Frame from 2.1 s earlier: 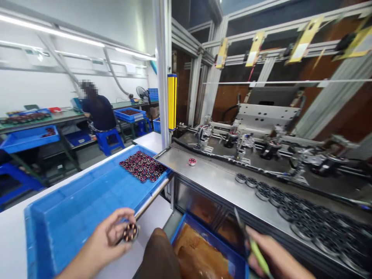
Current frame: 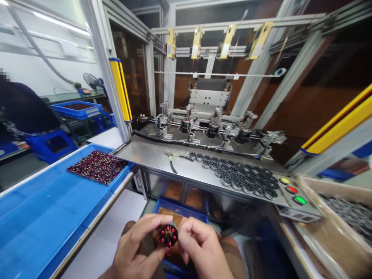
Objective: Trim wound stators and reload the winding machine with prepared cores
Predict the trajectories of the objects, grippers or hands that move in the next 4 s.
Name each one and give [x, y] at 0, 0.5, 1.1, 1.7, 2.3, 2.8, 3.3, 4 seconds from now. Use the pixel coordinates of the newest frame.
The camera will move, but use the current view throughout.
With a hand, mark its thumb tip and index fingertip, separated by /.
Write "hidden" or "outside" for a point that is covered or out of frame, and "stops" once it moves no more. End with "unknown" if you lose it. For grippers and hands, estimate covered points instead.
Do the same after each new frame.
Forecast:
wound stator with red copper coils: [168, 236] [176, 247] [173, 233] [178, 248] [183, 250] [180, 239] [178, 254] [177, 252]
left hand: [159, 242]/[158, 221] [176, 267]/[166, 224] [170, 247]/[165, 213] [183, 272]/[172, 222] [184, 270]/[176, 230] [178, 271]/[181, 225] [181, 259]/[182, 241] [178, 259]/[179, 238]
right hand: [179, 235]/[183, 251] outside outside [189, 273]/outside [193, 255]/[197, 261] [196, 250]/[196, 260] [193, 250]/[191, 257] [192, 234]/[189, 247]

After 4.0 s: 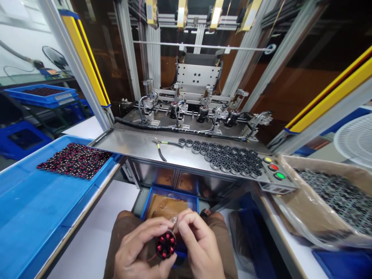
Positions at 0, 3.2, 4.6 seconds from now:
wound stator with red copper coils: [166, 244] [172, 250] [177, 248]
left hand: [169, 248]/[169, 229] outside/[169, 218] outside/[175, 245]
right hand: [183, 223]/[180, 235] [188, 255]/[184, 260] [195, 254]/[194, 264]

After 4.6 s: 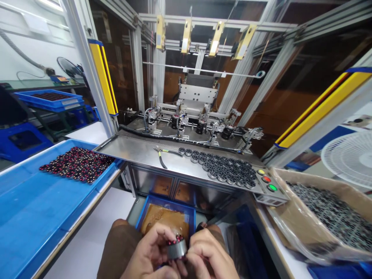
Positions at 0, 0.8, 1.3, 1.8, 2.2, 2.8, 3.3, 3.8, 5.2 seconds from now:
wound stator with red copper coils: [176, 247] [177, 253] [178, 260] [182, 258] [182, 256] [182, 253] [180, 254] [182, 261] [174, 233]
left hand: [172, 275]/[174, 244] [182, 274]/[173, 238] outside/[166, 244] [179, 266]/[185, 252] [179, 263]/[186, 251] [181, 246]/[191, 248] [178, 238]/[192, 257] [177, 224]/[197, 259] [172, 252]/[166, 235]
right hand: [193, 253]/[191, 263] [185, 240]/[185, 257] [190, 246]/[186, 256] outside/[197, 265] [197, 272]/[192, 260] [197, 258]/[193, 259] [200, 247]/[197, 259] [201, 243]/[198, 256] [194, 240]/[173, 258]

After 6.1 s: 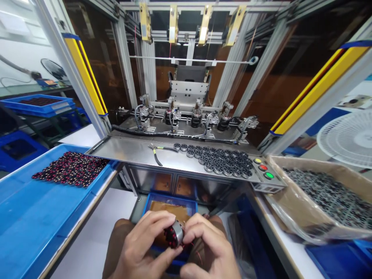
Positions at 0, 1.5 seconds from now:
right hand: [182, 266]/[187, 251] [153, 156]/[155, 148]

